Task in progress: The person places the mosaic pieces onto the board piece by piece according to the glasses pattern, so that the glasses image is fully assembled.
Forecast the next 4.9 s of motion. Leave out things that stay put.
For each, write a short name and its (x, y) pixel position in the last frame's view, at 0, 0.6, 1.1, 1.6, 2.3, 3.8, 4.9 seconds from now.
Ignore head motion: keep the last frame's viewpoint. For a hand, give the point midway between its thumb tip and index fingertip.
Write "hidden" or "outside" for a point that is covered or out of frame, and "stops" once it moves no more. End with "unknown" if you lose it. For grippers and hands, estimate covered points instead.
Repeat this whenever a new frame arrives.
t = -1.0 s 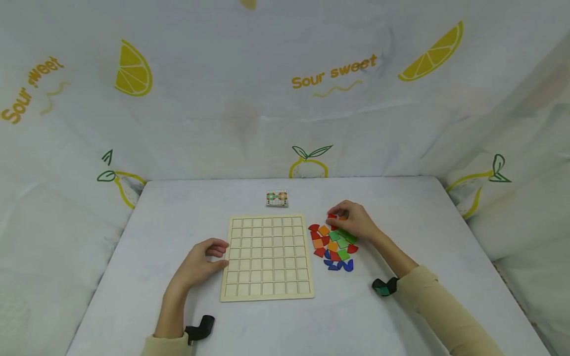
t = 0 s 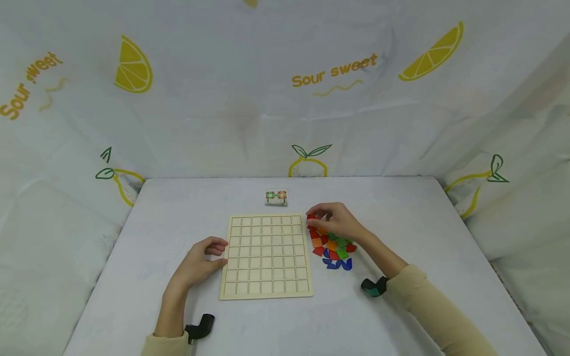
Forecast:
red quarter-circle tile: (312, 218) (302, 222) (298, 223) (297, 228) stops
orange square tile: hidden hidden hidden hidden hidden (323, 227) (300, 226)
right hand: (314, 221) (304, 226) (303, 224) (302, 227) (307, 228) (326, 227) (304, 227)

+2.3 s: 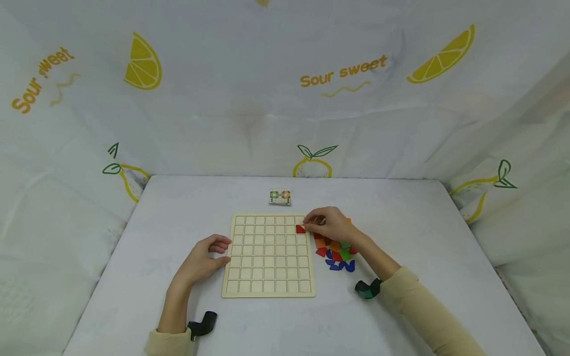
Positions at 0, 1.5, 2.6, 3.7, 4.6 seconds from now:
orange square tile: hidden (326, 228) (304, 226) (291, 228) (290, 229)
right hand: (311, 228) (330, 228) (308, 228) (295, 230) (313, 227)

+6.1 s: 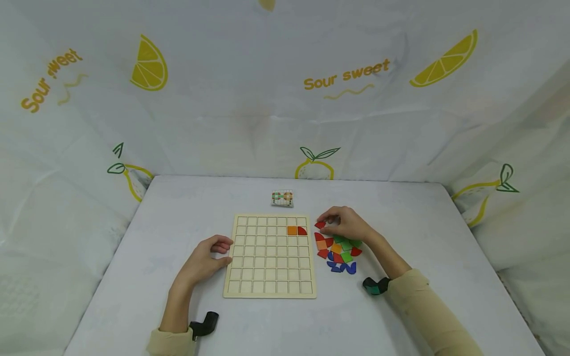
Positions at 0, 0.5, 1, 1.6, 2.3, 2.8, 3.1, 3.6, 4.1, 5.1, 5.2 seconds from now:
red quarter-circle tile: (320, 224) (319, 222) (305, 223) (286, 229) stops
right hand: (326, 228) (326, 225) (311, 226) (290, 232) (287, 234) (287, 234) (292, 231) (313, 228) (335, 224) (359, 223) (359, 224)

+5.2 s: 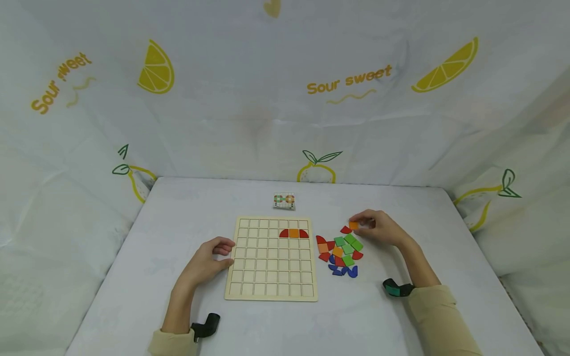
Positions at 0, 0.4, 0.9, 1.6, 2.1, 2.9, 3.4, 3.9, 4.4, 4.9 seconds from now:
orange square tile: (354, 224) (355, 226) (333, 229) (299, 240) (284, 243) stops
right hand: (361, 227) (361, 227) (338, 233) (304, 243) (288, 246) (291, 246) (306, 242) (324, 240) stops

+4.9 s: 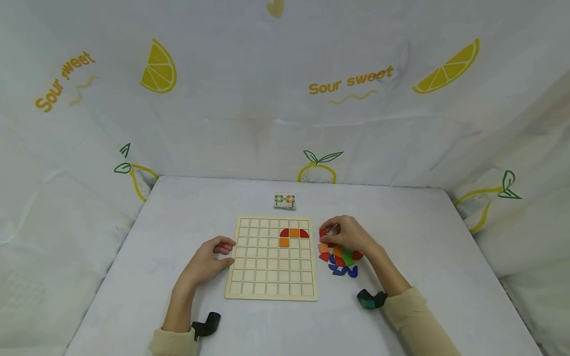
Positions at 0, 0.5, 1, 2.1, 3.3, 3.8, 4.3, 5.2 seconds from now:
red quarter-circle tile: (323, 232) (323, 232) (311, 234) (285, 244) (285, 251) stops
right hand: (327, 237) (328, 236) (316, 238) (292, 245) (289, 255) (287, 257) (295, 249) (328, 247)

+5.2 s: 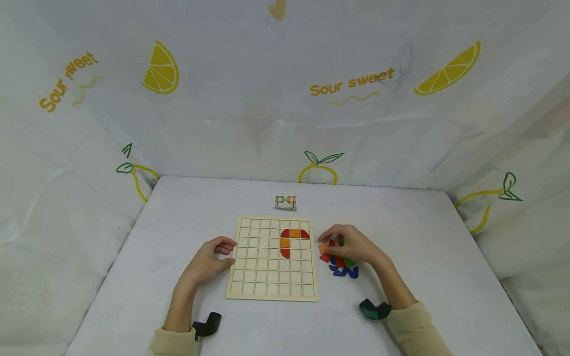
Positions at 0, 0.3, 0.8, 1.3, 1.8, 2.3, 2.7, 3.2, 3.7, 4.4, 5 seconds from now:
light orange square tile: (324, 248) (324, 247) (325, 244) (324, 244) (307, 250) (296, 254) stops
right hand: (329, 248) (330, 248) (331, 245) (330, 246) (314, 253) (303, 257) (303, 257) (312, 253) (334, 241) stops

